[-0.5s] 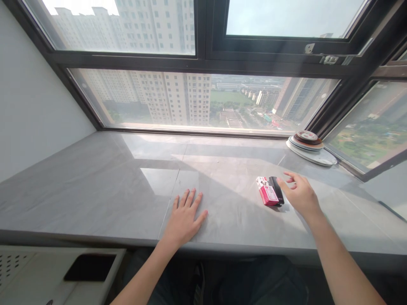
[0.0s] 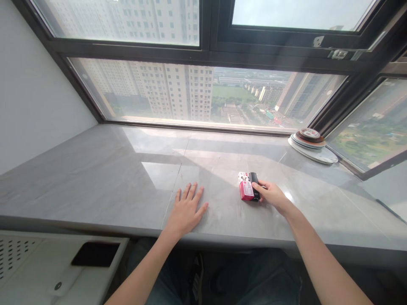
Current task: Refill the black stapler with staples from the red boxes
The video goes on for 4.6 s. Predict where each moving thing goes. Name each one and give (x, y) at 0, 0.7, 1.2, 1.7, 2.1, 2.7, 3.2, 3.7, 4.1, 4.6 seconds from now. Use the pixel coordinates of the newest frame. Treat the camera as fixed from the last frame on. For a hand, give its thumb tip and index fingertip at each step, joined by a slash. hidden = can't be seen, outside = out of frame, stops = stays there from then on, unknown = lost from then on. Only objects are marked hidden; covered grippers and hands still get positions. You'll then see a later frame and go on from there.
black stapler: (254, 186) (220, 190) (223, 191) (223, 191) (222, 192) (212, 192) (212, 193) (219, 192) stops
red staple box: (246, 196) (193, 199) (193, 194) (193, 194) (193, 194) (205, 209) (202, 206) (203, 206) (209, 207) (205, 208)
red staple box: (247, 189) (193, 191) (182, 185) (167, 183) (161, 191) stops
red staple box: hidden hidden (188, 182) (176, 178) (172, 179) stops
small white patterned box: (244, 178) (193, 178) (193, 172) stops
left hand: (206, 204)/(206, 189) (200, 198)/(191, 180) (187, 186)/(180, 173) (172, 182)/(168, 175) (190, 190)/(190, 184) (209, 216)/(210, 201) (203, 215)/(206, 196) (199, 213)/(201, 204) stops
right hand: (253, 185)/(250, 184) (219, 187)/(217, 185) (224, 190)/(223, 184) (224, 189)/(223, 184) (224, 190)/(223, 184) (214, 192)/(209, 185) (226, 179)/(221, 180) (228, 200)/(226, 205) (217, 203)/(219, 210) (206, 194)/(204, 194)

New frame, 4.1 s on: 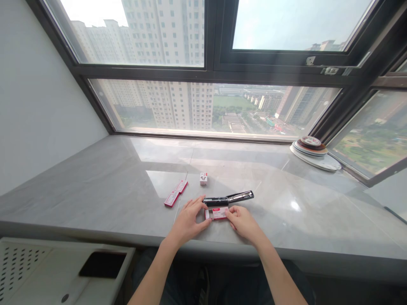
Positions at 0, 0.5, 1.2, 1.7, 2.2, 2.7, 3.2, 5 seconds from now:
black stapler: (226, 200) (226, 200) (226, 200) (226, 200) (226, 200) (220, 197) (212, 197) hidden
red staple box: (217, 213) (213, 215) (208, 214) (220, 214) (214, 214) (214, 214) (214, 214) hidden
small white patterned box: (203, 179) (203, 179) (203, 179) (203, 179) (203, 179) (203, 179) (203, 179) (194, 190)
left hand: (209, 220)/(209, 212) (208, 221)/(210, 210) (209, 219)/(211, 203) (205, 211)/(205, 215) (212, 219)/(209, 208) (215, 223)/(212, 200) (213, 222)/(214, 205) (195, 202)/(197, 190)
right hand: (224, 210)/(227, 217) (214, 201)/(212, 201) (210, 212)/(209, 215) (233, 213)/(235, 219) (237, 207)/(241, 209) (228, 193)/(228, 191) (213, 199)/(215, 196) unknown

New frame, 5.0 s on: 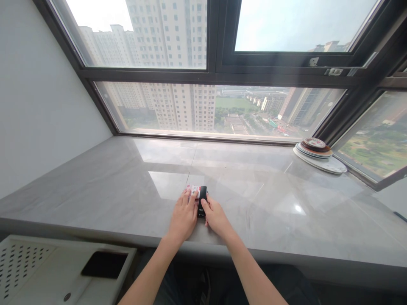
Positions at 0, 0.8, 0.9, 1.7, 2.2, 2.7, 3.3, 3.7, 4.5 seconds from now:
red staple box: (189, 190) hidden hidden (160, 183) stops
small white patterned box: (195, 191) (166, 183) stops
left hand: (196, 204)/(199, 192) (159, 189)/(165, 181) (158, 189)/(163, 180) (215, 206)/(214, 192) unknown

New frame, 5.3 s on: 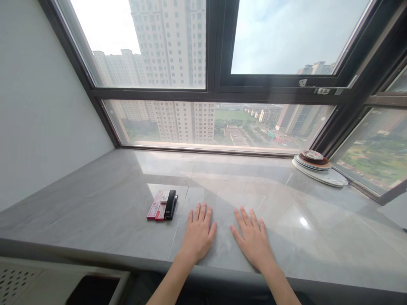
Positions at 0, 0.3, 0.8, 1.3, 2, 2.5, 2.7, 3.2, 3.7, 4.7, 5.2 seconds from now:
black stapler: (170, 205) (170, 205) (170, 205) (170, 205) (216, 207) (220, 206) (228, 207) stops
red staple box: (160, 213) (160, 213) (160, 213) (160, 213) (160, 213) (160, 213) (160, 213) (160, 213) (160, 213) (229, 229) (234, 229)
left hand: (215, 224)/(213, 208) (216, 224)/(214, 208) (215, 228)/(214, 211) (213, 229)/(215, 212) (214, 224)/(217, 213) (217, 227)/(218, 211) (217, 227)/(217, 210) (208, 220)/(209, 209) (170, 225)/(172, 220) (224, 236)/(227, 221) (223, 233)/(224, 221)

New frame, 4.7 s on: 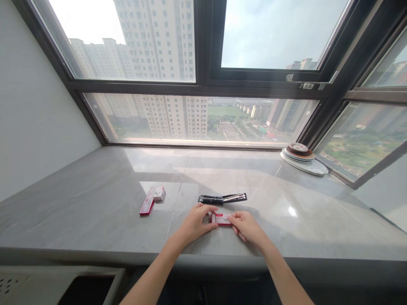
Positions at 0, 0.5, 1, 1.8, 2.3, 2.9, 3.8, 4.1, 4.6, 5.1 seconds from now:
left hand: (217, 225)/(220, 211) (216, 223)/(217, 211) (218, 223)/(217, 217) (216, 223)/(216, 218) (217, 223)/(216, 218) (214, 219)/(217, 216) (208, 210)/(210, 208) (206, 205)/(205, 198) (211, 215)/(210, 208) (211, 214)/(209, 208)
right hand: (228, 215)/(232, 224) (233, 214)/(237, 222) (233, 216)/(238, 224) (224, 217)/(223, 218) (225, 215)/(223, 217) (227, 227)/(224, 220) (224, 228)/(221, 220) (223, 229)/(221, 225) (216, 207)/(215, 206) (219, 210)/(219, 209)

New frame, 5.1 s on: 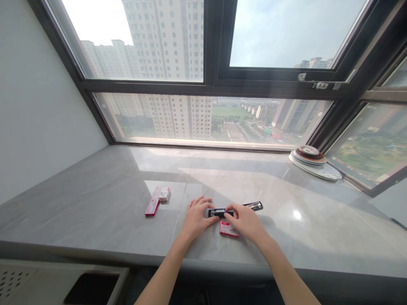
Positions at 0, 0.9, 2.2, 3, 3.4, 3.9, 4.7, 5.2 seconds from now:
black stapler: (233, 210) (221, 210) (231, 220) stops
red staple box: (229, 230) (229, 230) (216, 226) (224, 234) stops
red staple box: (152, 208) (152, 208) (152, 208) (155, 212) (178, 226) (222, 227) stops
red staple box: (156, 194) (156, 194) (156, 194) (156, 194) (156, 194) (156, 194) (156, 203) (221, 224)
left hand: (218, 219)/(216, 212) (218, 218)/(216, 212) (214, 236)/(216, 222) (160, 216)/(154, 205) (180, 232)/(177, 216) (227, 243)/(226, 218) (161, 209)/(160, 197) (224, 236)/(225, 213)

